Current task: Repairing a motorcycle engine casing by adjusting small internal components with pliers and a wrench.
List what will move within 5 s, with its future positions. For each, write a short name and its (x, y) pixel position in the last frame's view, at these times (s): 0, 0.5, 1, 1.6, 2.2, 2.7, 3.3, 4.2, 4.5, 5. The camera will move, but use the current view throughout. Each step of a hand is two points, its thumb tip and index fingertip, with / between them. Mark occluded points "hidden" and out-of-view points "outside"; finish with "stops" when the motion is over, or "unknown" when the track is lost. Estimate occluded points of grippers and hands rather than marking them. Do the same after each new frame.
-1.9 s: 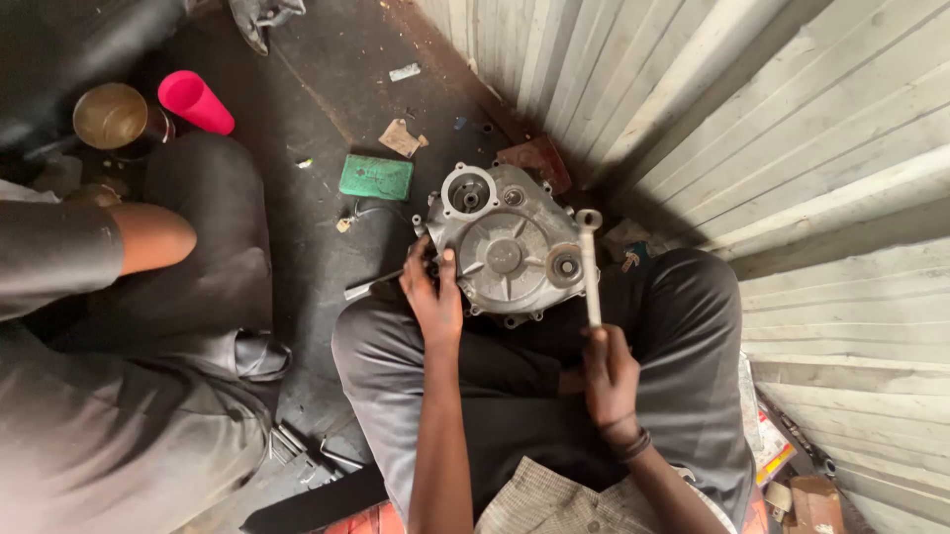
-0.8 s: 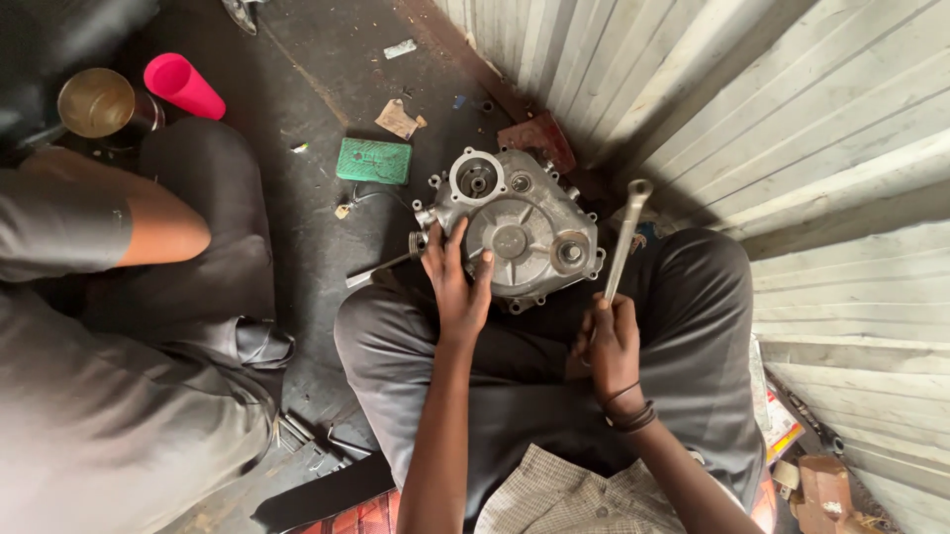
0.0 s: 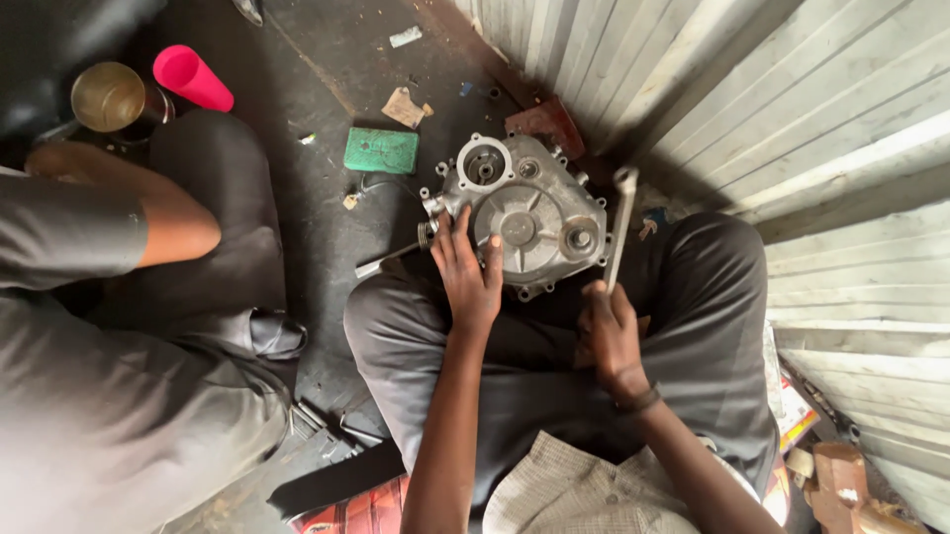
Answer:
long steel ring wrench: (616, 252) (625, 244) (661, 219) (621, 152) (544, 171) (544, 144) (624, 71) (597, 126) (587, 131) (580, 136)
right hand: (599, 293)/(587, 302) (608, 277)/(591, 284) (661, 248)/(668, 257) (632, 181)/(629, 189) (580, 199)/(549, 158) (574, 178)/(558, 141) (590, 57)/(591, 105) (558, 105)/(567, 150) (545, 113)/(555, 153) (539, 119)/(551, 159)

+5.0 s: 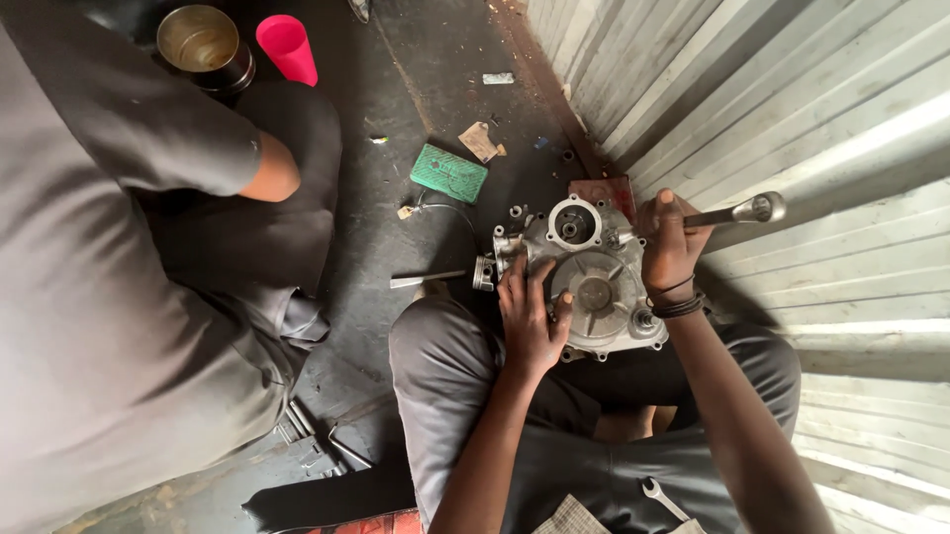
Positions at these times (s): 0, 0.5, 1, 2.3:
long steel ring wrench: (698, 220) (722, 206) (708, 211) hidden
right hand: (664, 193)/(657, 231) (689, 182)/(683, 217) (668, 190)/(660, 219) outside

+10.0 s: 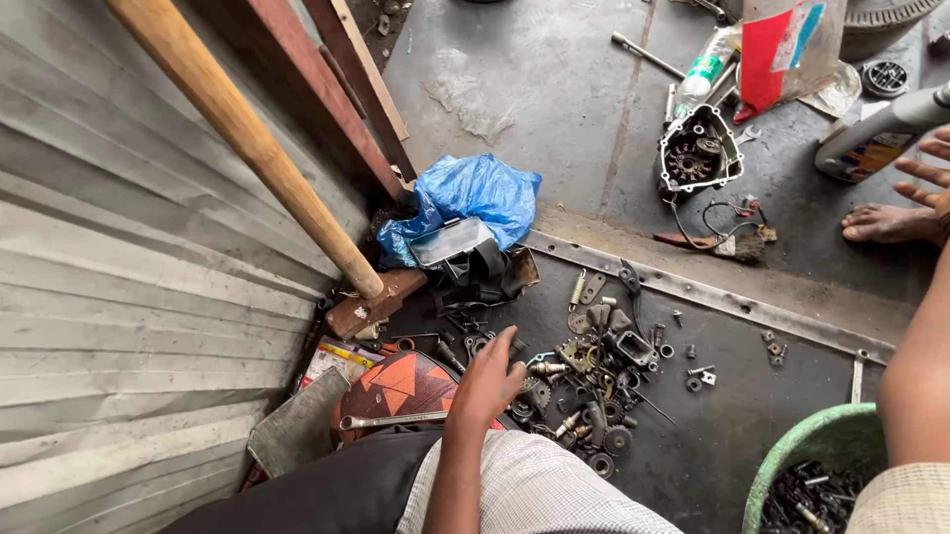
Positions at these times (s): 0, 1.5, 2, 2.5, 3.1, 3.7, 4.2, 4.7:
left hand: (518, 364)/(508, 324) (511, 359)/(501, 331) (505, 371)/(492, 344) (294, 422)/(272, 397) outside outside outside outside

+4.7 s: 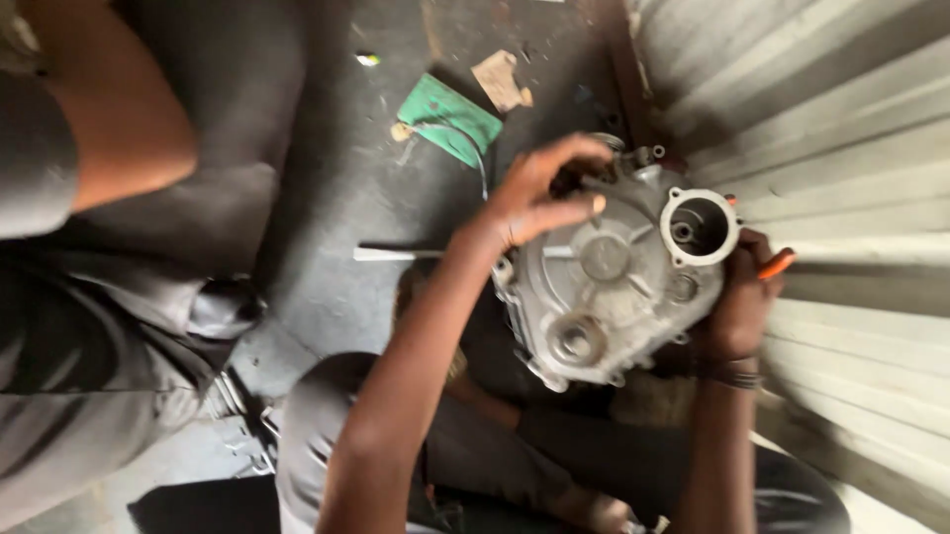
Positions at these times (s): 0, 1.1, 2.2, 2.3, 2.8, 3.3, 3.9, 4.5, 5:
silver metal engine casing: (616, 267) (611, 298) (604, 317) (607, 313) (607, 323) (608, 308) stops
orange-handled pliers: (754, 252) (708, 407) (826, 495) (823, 466) (717, 363) (717, 300) (718, 289) (704, 291) (704, 300)
left hand: (601, 207)/(608, 154) (669, 223)/(656, 218) (648, 233)/(604, 237) (640, 227)/(602, 232) (636, 237)/(620, 183) (684, 275)/(692, 220) (649, 275)/(682, 227) (666, 295)/(684, 233) (646, 289)/(684, 226)
right hand: (730, 246)/(719, 238) (696, 397)/(691, 370) outside/(884, 417) (925, 530)/(887, 372) (829, 351)/(726, 285) (815, 266)/(720, 250) (847, 234)/(721, 244) (827, 234)/(708, 251) (797, 244)/(683, 274)

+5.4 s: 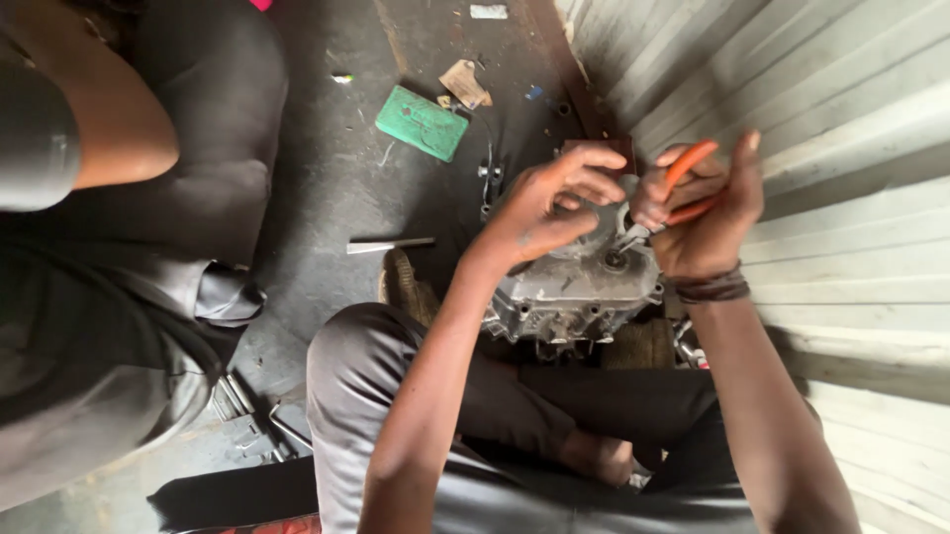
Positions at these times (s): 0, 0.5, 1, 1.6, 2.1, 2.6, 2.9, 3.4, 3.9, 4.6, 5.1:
orange-handled pliers: (665, 203) (643, 210) (651, 205) (658, 201) (680, 210) (672, 204) (667, 200) (659, 194) (657, 191) (671, 205) (676, 205)
left hand: (590, 217)/(617, 159) (599, 217)/(618, 158) (609, 214)/(622, 158) (656, 190)/(678, 142) (677, 202)/(712, 162) (677, 182)/(667, 187) (676, 147)/(668, 179) (658, 153)/(620, 193) (652, 144)/(620, 190) (680, 158)/(678, 180) (689, 155)/(698, 116)
right hand: (769, 137)/(676, 177) (739, 136)/(638, 179) (741, 135)/(645, 188) (690, 154)/(646, 169) (751, 148)/(736, 184) (722, 138)/(732, 211) (718, 123)/(729, 198) (722, 130)/(726, 204) (716, 115)/(721, 193) (708, 146)/(717, 221) (702, 150)/(684, 213)

